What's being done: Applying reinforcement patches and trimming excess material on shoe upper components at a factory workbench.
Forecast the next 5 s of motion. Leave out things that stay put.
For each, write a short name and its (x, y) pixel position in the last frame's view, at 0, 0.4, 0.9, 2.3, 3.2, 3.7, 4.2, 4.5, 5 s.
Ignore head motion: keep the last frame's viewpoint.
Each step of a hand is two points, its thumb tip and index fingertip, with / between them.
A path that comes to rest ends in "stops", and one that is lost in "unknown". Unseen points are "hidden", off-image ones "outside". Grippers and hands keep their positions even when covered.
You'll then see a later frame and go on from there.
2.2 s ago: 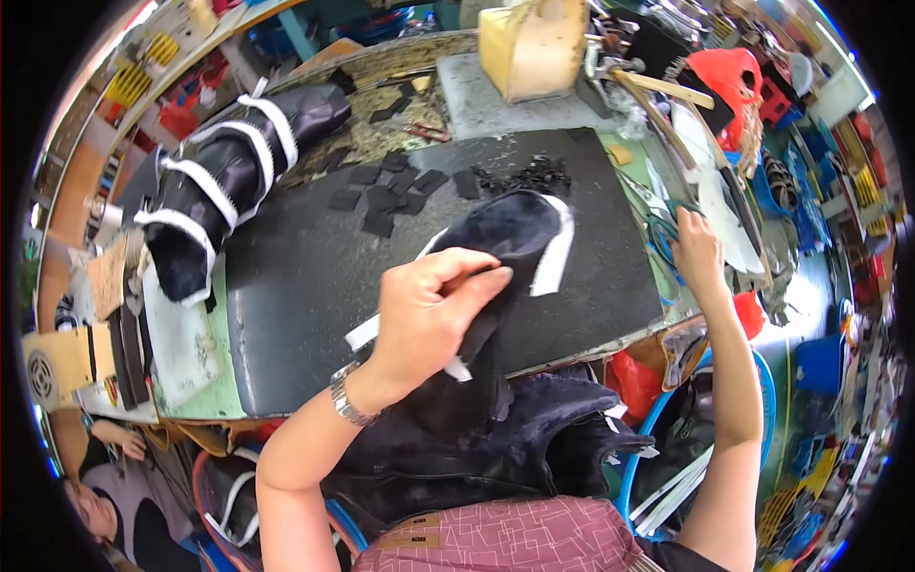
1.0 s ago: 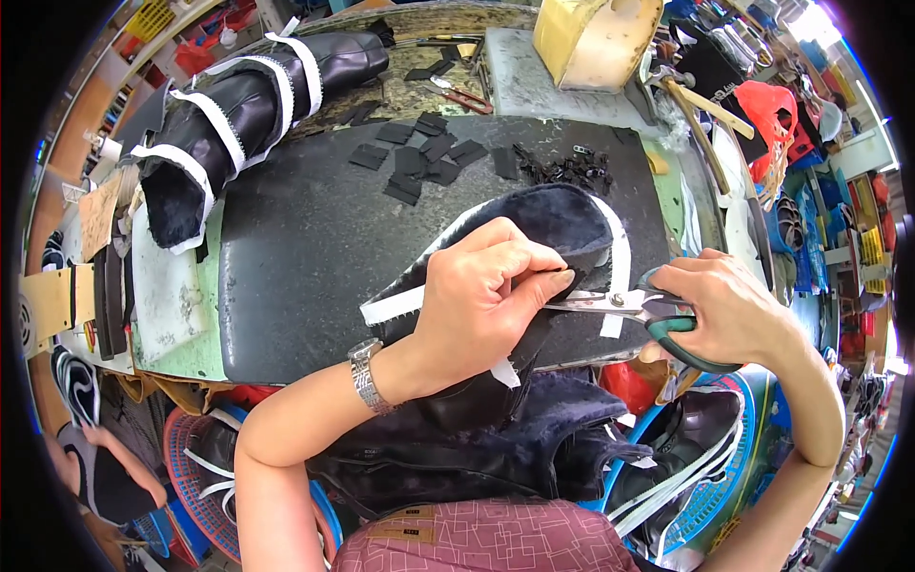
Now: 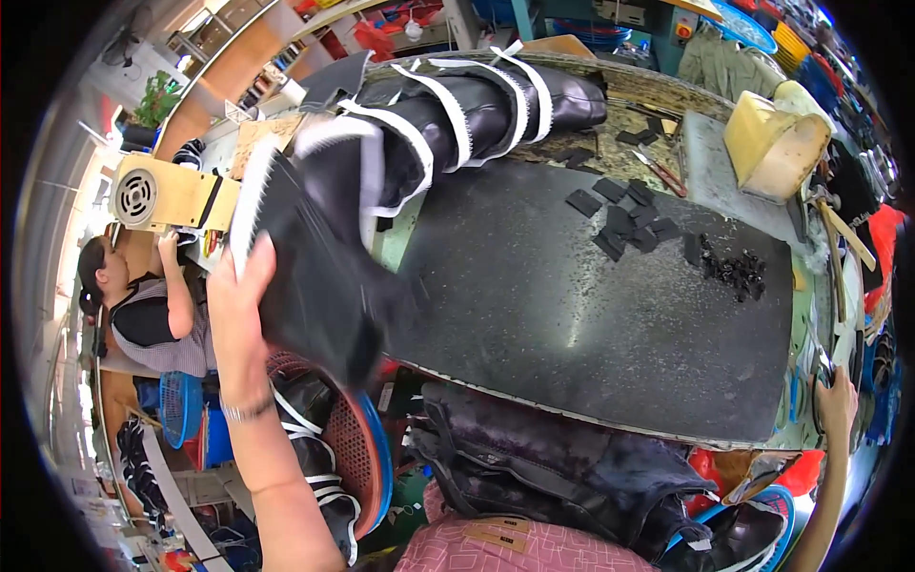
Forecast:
green-handled scissors: (821, 365) (807, 345) stops
black boot upper with white trim: (317, 257) (348, 154) (354, 169) stops
black boot upper with white trim: (558, 450) (558, 450) (582, 466) (619, 395) (605, 406) (605, 415) (600, 413) (596, 409) (607, 395)
left hand: (272, 237)/(282, 228) (353, 127)/(374, 135) (444, 447)/(478, 420) (666, 363)/(683, 331) (683, 359)/(682, 352) (688, 363)/(683, 359) (687, 364)/(684, 359) (686, 361)/(682, 357) (645, 367)/(643, 360)
right hand: (817, 381)/(834, 374) (709, 488)/(717, 437) (728, 488)/(728, 470) (705, 378)/(702, 369) (676, 371)/(708, 327) (671, 476)/(667, 458) (663, 458)/(662, 451) (653, 456)/(657, 450) (655, 410)/(686, 374)

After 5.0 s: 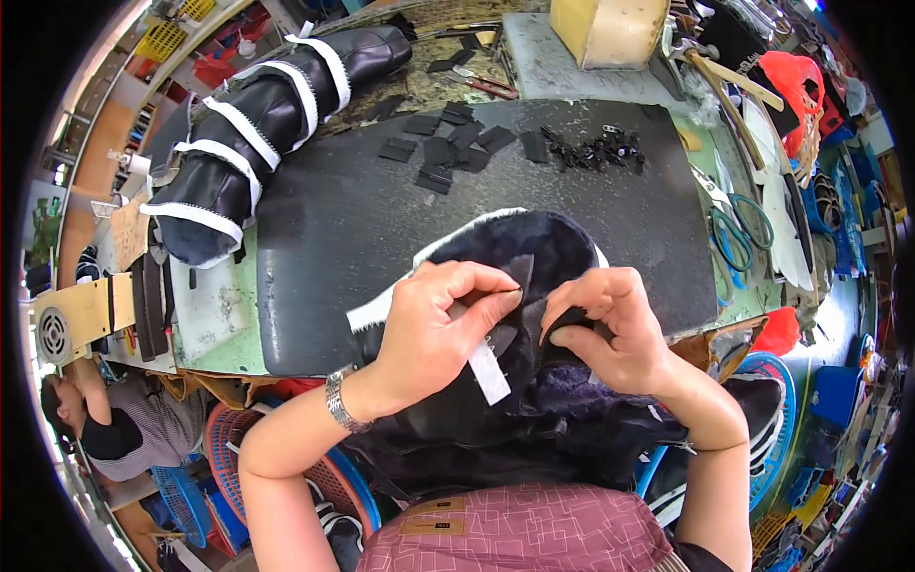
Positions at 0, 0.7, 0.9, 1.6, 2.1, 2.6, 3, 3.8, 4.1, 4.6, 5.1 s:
green-handled scissors: (733, 207) (733, 207) (733, 207) (733, 207) (733, 207) (733, 207) (733, 207) (733, 207) (719, 199) (681, 269) (639, 284)
black boot upper with white trim: (500, 336) (486, 351) (486, 352) (474, 351) (479, 340) (480, 350) (473, 222) (449, 293) (484, 271) (499, 264) (492, 272)
left hand: (513, 297)/(509, 290) (489, 295)/(500, 294) (496, 305)/(502, 306) (505, 303)/(505, 310) (522, 312)/(515, 322) (536, 317)/(527, 326) (374, 181)/(383, 184) (383, 341)/(371, 310) (448, 237)/(449, 214) (541, 270)/(535, 254) (525, 270)/(519, 257)
right hand: (552, 338)/(565, 289) (530, 352)/(495, 262) (528, 349)/(504, 253) (528, 355)/(513, 329) (532, 369)/(524, 362) (545, 362)/(532, 347) (585, 338)/(581, 334) (527, 346)/(551, 272) (709, 234)/(718, 207) (687, 312)/(714, 237) (669, 316)/(675, 256)

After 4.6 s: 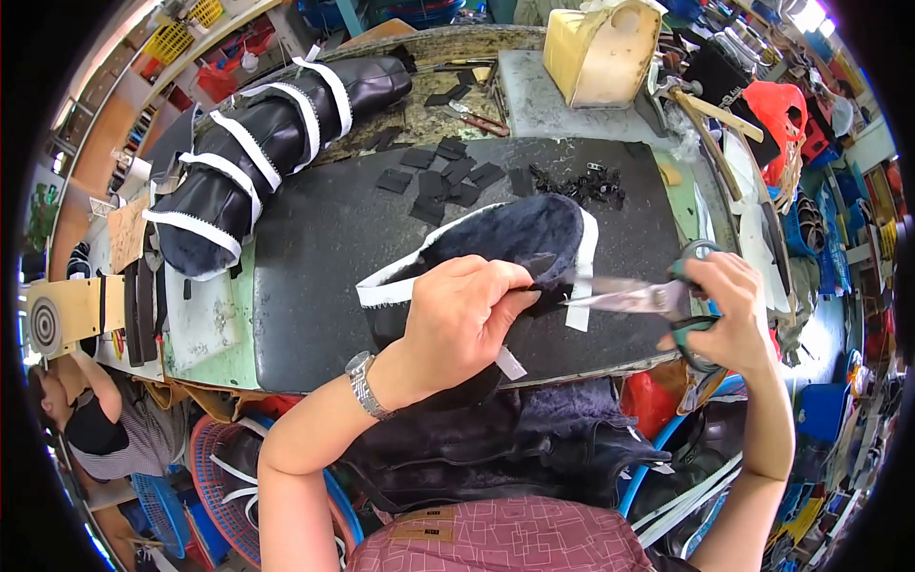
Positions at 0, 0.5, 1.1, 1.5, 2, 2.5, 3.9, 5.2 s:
green-handled scissors: (661, 299) (621, 313) (603, 321) (628, 257) (721, 256) (697, 265) stops
black boot upper with white trim: (493, 293) (489, 301) (490, 304) (470, 318) (157, 294) (183, 256) stops
black boot upper with white trim: (508, 443) (508, 443) (508, 443) (508, 443) (508, 443) (477, 436) (481, 371) (498, 375)
left hand: (532, 299)/(527, 285) (517, 299)/(512, 287) (520, 287)/(518, 268) (474, 340)/(434, 262) (121, 280)/(127, 281) (252, 322)/(222, 286) (485, 342)/(540, 292) (562, 304)/(557, 299)
right hand: (665, 338)/(691, 269) (648, 341)/(654, 287) (610, 366)/(656, 331) (650, 289)/(669, 309) (728, 274)/(745, 258) (601, 461)/(592, 435) (539, 352)/(547, 345) (586, 295)/(583, 281)

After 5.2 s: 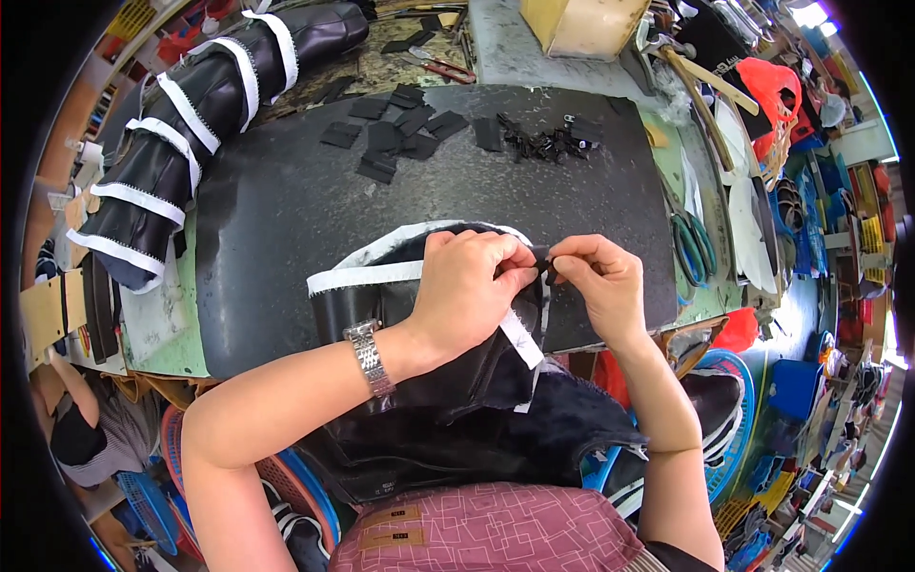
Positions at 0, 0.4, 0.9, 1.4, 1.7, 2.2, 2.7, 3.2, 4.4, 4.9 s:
black boot upper with white trim: (457, 350) (449, 354) (447, 361) (438, 363) (428, 369) (407, 391) (409, 391) (418, 394) (400, 376) (405, 387)
left hand: (528, 272)/(523, 267) (532, 272)/(530, 262) (543, 264)/(536, 258) (546, 263)/(537, 256) (523, 228)/(523, 228) (353, 329)/(353, 319) (372, 301)/(381, 280) (383, 314)/(380, 303) (386, 282)/(388, 291) (410, 302)/(412, 312)
right hand: (557, 262)/(553, 246) (526, 287)/(561, 214) (533, 393)/(523, 378) (511, 389)/(518, 383) (511, 398)/(512, 393) (506, 436)/(480, 430) (437, 351)/(395, 237) (433, 337)/(388, 207) (436, 376)/(422, 369) (440, 335)/(425, 332)

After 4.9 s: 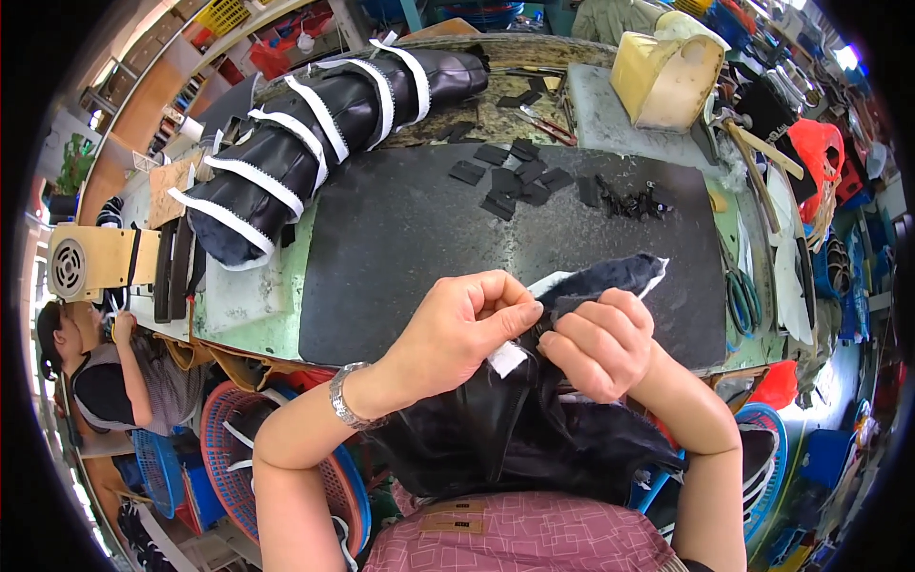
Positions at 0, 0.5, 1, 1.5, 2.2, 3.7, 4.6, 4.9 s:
green-handled scissors: (739, 289) (739, 289) (739, 289) (739, 289) (739, 289) (661, 339) (698, 276) (752, 260)
black boot upper with white trim: (529, 372) (523, 369) (530, 362) (475, 258) (456, 346) (527, 339) (530, 327) (492, 373)
left hand: (536, 310)/(532, 320) (526, 313)/(517, 323) (514, 311)/(509, 316) (391, 213)/(407, 212) (433, 419)/(417, 383) (577, 311)/(573, 295) (550, 256)/(532, 203) (479, 399)/(456, 394)
right hand: (552, 341)/(549, 332) (543, 353)/(537, 343) (532, 382)/(528, 374) (576, 391)/(574, 372) (544, 351)/(577, 251) (692, 371)/(689, 320) (692, 317)/(719, 331) (750, 275)/(768, 276)

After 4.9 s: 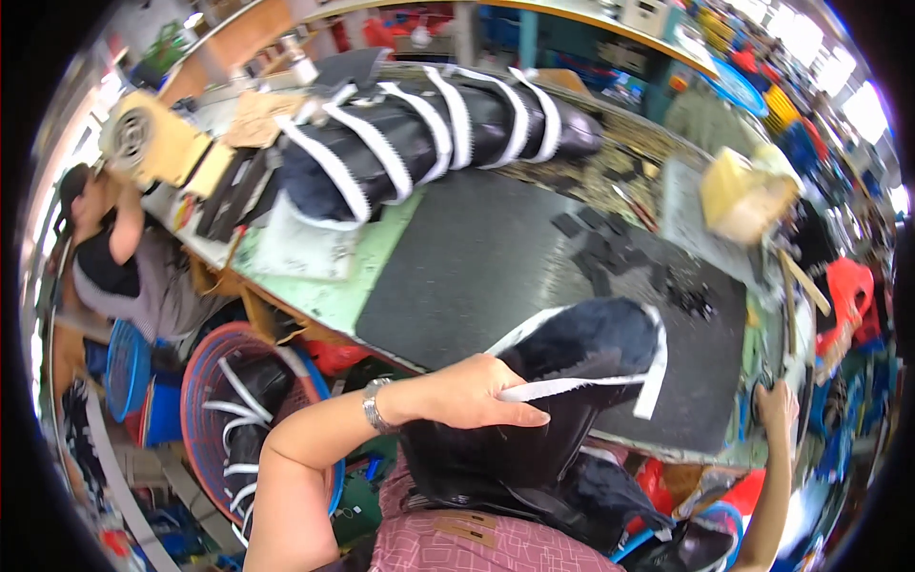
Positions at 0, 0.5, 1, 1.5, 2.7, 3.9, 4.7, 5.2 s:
black boot upper with white trim: (386, 143) (386, 143) (459, 122) (402, 126) hidden hidden hidden hidden
black boot upper with white trim: (329, 172) (329, 172) (434, 134) (379, 196) hidden hidden hidden hidden
black boot upper with white trim: (550, 400) (257, 204) (367, 147) (301, 302) hidden hidden hidden hidden
black boot upper with white trim: (586, 500) (586, 500) (586, 500) (586, 500) (523, 472) (520, 476) (603, 407) (608, 402)
stack of nested black boot uppers: (472, 122) (472, 122) (494, 112) (429, 81) (265, 384) stops
left hand: (538, 418)/(507, 411) (237, 170)/(249, 179) (361, 99)/(409, 95) (296, 333)/(353, 292) (443, 446)/(482, 414) (373, 413)/(391, 405) (614, 387)/(656, 353) (646, 406)/(626, 389)
right hand: (760, 387)/(774, 392) (632, 204)/(643, 191) (591, 134)/(598, 121) (528, 85)/(519, 71) (589, 551)/(588, 496) (595, 522)/(583, 494) (711, 308)/(714, 296) (704, 344)/(711, 338)

